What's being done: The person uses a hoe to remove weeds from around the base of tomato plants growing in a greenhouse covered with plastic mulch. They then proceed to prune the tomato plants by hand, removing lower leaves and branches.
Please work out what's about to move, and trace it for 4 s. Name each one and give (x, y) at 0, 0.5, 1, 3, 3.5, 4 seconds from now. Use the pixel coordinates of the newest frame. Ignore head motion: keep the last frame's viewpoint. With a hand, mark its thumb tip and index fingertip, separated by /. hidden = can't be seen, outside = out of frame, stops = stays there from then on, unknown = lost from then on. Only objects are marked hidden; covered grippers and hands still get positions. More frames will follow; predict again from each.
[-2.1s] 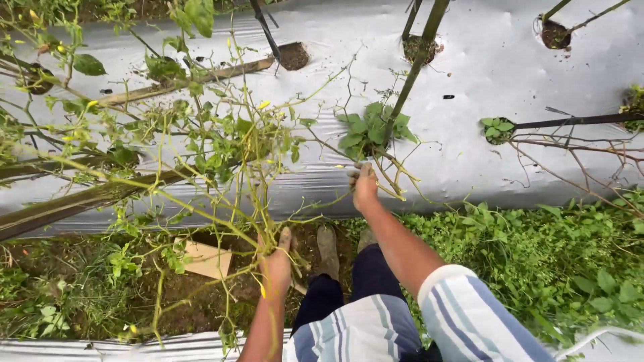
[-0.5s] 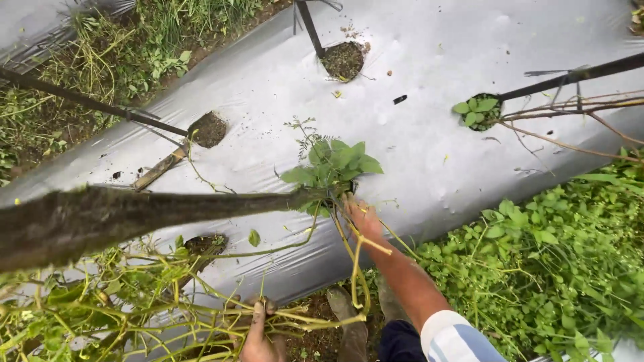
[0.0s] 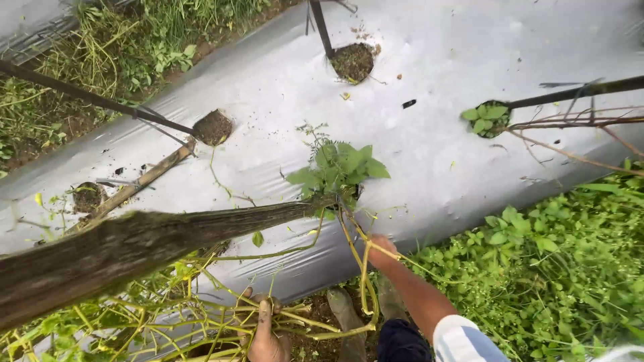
bundle of thin yellow-green branches: (181, 314) outside outside outside outside outside
left hand: (273, 310)/(264, 303) outside outside outside outside outside
right hand: (370, 243)/(370, 247) (329, 360)/(320, 338) outside unknown

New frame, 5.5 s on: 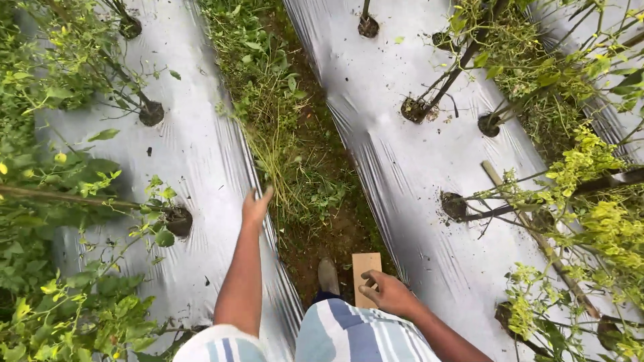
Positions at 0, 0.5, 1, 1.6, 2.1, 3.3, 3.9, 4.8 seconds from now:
left hand: (272, 186)/(253, 187) (310, 300)/(306, 306) (304, 232)/(312, 253) (377, 134)/(384, 133) (464, 83)/(468, 84) (484, 61)/(484, 81) (466, 82)/(475, 85) (491, 46)/(487, 66)
right hand: (360, 287)/(362, 278) (373, 276)/(376, 268) (387, 254)/(391, 247) (495, 130)/(498, 130) (519, 81)/(517, 77) (488, 70)/(488, 81) (510, 91)/(512, 87) (484, 64)/(482, 62)

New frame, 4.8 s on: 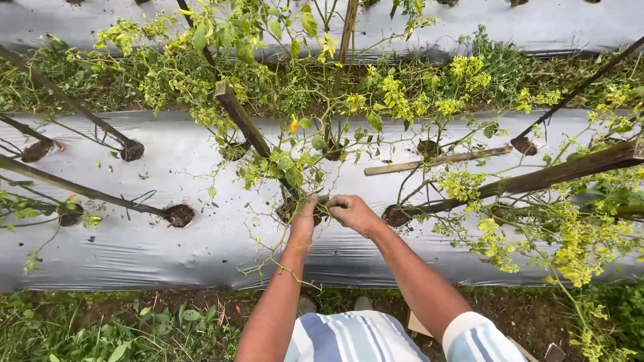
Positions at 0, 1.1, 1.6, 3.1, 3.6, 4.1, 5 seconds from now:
left hand: (313, 193)/(325, 196) (316, 209)/(320, 207) (312, 227)/(317, 230) (323, 237)/(324, 232) (268, 246)/(276, 245) (313, 229)/(319, 234) (306, 233)/(312, 239)
right hand: (331, 211)/(326, 209) (345, 204)/(341, 203) (352, 182)/(351, 184) (315, 235)/(310, 238) (271, 244)/(269, 240) (318, 261)/(314, 264) (370, 127)/(369, 131)

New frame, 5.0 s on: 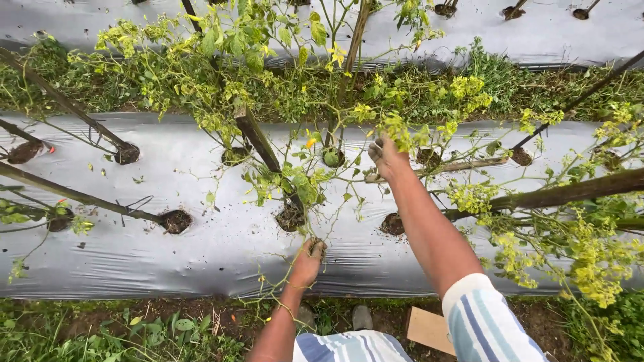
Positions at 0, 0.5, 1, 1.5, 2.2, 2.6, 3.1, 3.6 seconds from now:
left hand: (313, 245)/(319, 251) (322, 240)/(323, 242) (319, 239)/(310, 234) (320, 239)/(316, 236) (314, 243)/(320, 248) (321, 243)/(326, 247) (319, 251)/(322, 244) (300, 255)/(304, 252)
right hand: (379, 139)/(378, 143) (381, 125)/(375, 125) (371, 119)/(372, 114) (376, 123)/(373, 115) (348, 167)/(337, 162) (280, 222)/(298, 228) (230, 266)/(224, 257) (210, 194)/(202, 202)

